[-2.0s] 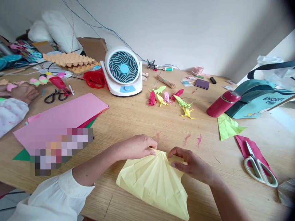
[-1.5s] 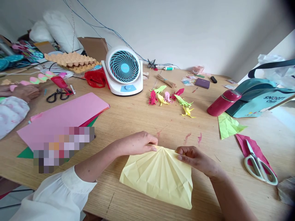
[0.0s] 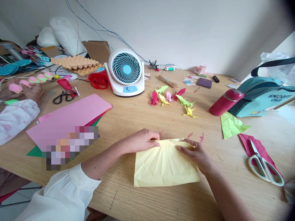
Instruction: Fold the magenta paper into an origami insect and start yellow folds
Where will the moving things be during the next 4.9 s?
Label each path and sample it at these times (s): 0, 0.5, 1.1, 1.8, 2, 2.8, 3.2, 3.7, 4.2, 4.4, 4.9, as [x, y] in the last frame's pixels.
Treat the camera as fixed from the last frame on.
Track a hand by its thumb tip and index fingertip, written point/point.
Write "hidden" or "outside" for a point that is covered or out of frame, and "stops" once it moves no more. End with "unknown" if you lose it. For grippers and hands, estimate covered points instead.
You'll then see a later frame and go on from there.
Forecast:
creased yellow paper sheet: [165, 163] [163, 162] [162, 159] [161, 160] [160, 159] [159, 159] [159, 159] [157, 161] [155, 162] stops
left hand: [159, 145]/[153, 147] [157, 143]/[151, 146] [154, 140]/[154, 143] [161, 139]/[157, 144] [161, 138]/[157, 144] [160, 139]/[159, 144] [160, 138]/[156, 143] [160, 140]/[157, 145] [159, 140]/[156, 145] [161, 140]/[157, 145] [164, 144]/[159, 147]
right hand: [177, 147]/[176, 146] [175, 145]/[181, 148] [178, 141]/[177, 144] [176, 143]/[177, 146] [176, 143]/[177, 147] [177, 141]/[178, 148] [178, 142]/[179, 148] [178, 142]/[177, 148] [178, 142]/[177, 148] [178, 141]/[177, 147] [176, 143]/[175, 149]

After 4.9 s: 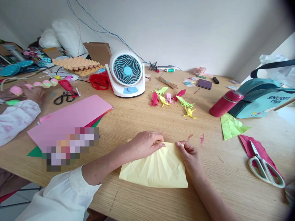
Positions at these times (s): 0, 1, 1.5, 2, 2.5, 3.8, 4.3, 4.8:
creased yellow paper sheet: [155, 165] [153, 168] [153, 169] [153, 167] [153, 160] [164, 150] stops
left hand: [164, 144]/[160, 148] [164, 145]/[160, 149] [164, 145]/[160, 150] [162, 144]/[157, 148] [160, 140]/[154, 144] [151, 130]/[145, 131] [151, 128]/[146, 130] [150, 127]/[145, 130]
right hand: [176, 144]/[176, 150] [175, 144]/[174, 151] [175, 144]/[171, 149] [176, 144]/[172, 148] [174, 146]/[171, 147] [186, 141]/[185, 143] stops

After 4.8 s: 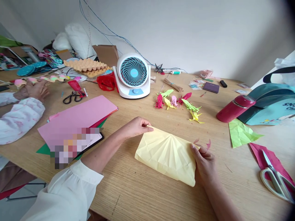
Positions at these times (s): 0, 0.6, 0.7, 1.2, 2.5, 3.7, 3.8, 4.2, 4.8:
creased yellow paper sheet: [167, 155] [166, 169] [165, 168] [162, 167] [163, 169] [162, 169] [162, 169] [162, 168] [162, 167]
left hand: [155, 130]/[149, 133] [152, 141]/[146, 144] [151, 139]/[147, 143] [150, 137]/[148, 140] [149, 139]/[147, 143] [148, 141]/[146, 144] stops
right hand: [191, 147]/[190, 150] [188, 156]/[185, 156] [188, 156]/[184, 156] [186, 156]/[182, 157] [185, 157]/[183, 157] [184, 156]/[182, 158] [184, 155]/[183, 158] [184, 155]/[183, 157] [181, 156]/[177, 155]

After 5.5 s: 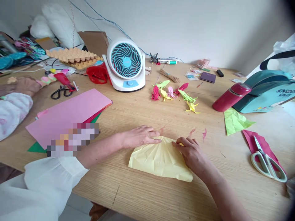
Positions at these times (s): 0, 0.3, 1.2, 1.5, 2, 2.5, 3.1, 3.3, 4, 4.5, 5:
left hand: [150, 142]/[162, 144] [160, 141]/[162, 147] [157, 143]/[168, 145] [157, 144]/[168, 144] [156, 144]/[168, 144] [159, 144]/[168, 144] [168, 154]/[166, 144] [170, 156]/[167, 143] [170, 157]/[167, 146] [168, 156]/[170, 145] [168, 157]/[167, 141]
right hand: [180, 148]/[170, 144] [182, 148]/[171, 145] [198, 159]/[194, 152] [199, 164]/[191, 154] [193, 171]/[184, 158] [188, 172]/[182, 150] [186, 172]/[181, 161] [188, 164]/[182, 156] [169, 157]/[169, 143] [163, 150]/[169, 139] [163, 153]/[170, 140]

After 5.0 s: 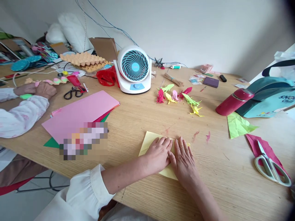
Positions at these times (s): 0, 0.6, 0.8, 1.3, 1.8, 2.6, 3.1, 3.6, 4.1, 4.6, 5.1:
left hand: [173, 157]/[173, 142] [173, 160]/[172, 142] [174, 160]/[172, 142] [173, 158]/[175, 143] [174, 161]/[171, 144] [175, 161]/[173, 142] [175, 162]/[173, 141] [176, 168]/[173, 141] [178, 173]/[174, 141] [172, 162]/[173, 140] [166, 155]/[169, 143]
right hand: [168, 153]/[175, 141] [176, 161]/[183, 146] [179, 164]/[186, 149] [166, 145]/[167, 131] [166, 139]/[161, 133] [170, 142]/[163, 132] [170, 142]/[163, 132] [170, 142]/[163, 132] [172, 147]/[165, 135] [168, 152]/[166, 135] [164, 159]/[164, 137]

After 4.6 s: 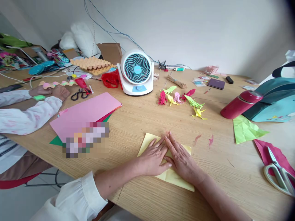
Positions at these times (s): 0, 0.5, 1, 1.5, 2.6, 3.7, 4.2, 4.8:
left hand: [171, 165]/[173, 142] [165, 158]/[169, 146] [166, 161]/[169, 146] [168, 168]/[171, 143] [168, 152]/[173, 143] [168, 158]/[172, 143] [162, 158]/[168, 142] [159, 160]/[160, 141]
right hand: [167, 155]/[166, 137] [162, 162]/[164, 139] [161, 168]/[161, 142] [164, 178]/[164, 147] [167, 147]/[164, 137] [169, 155]/[166, 138] [166, 155]/[166, 139] [161, 158]/[165, 143]

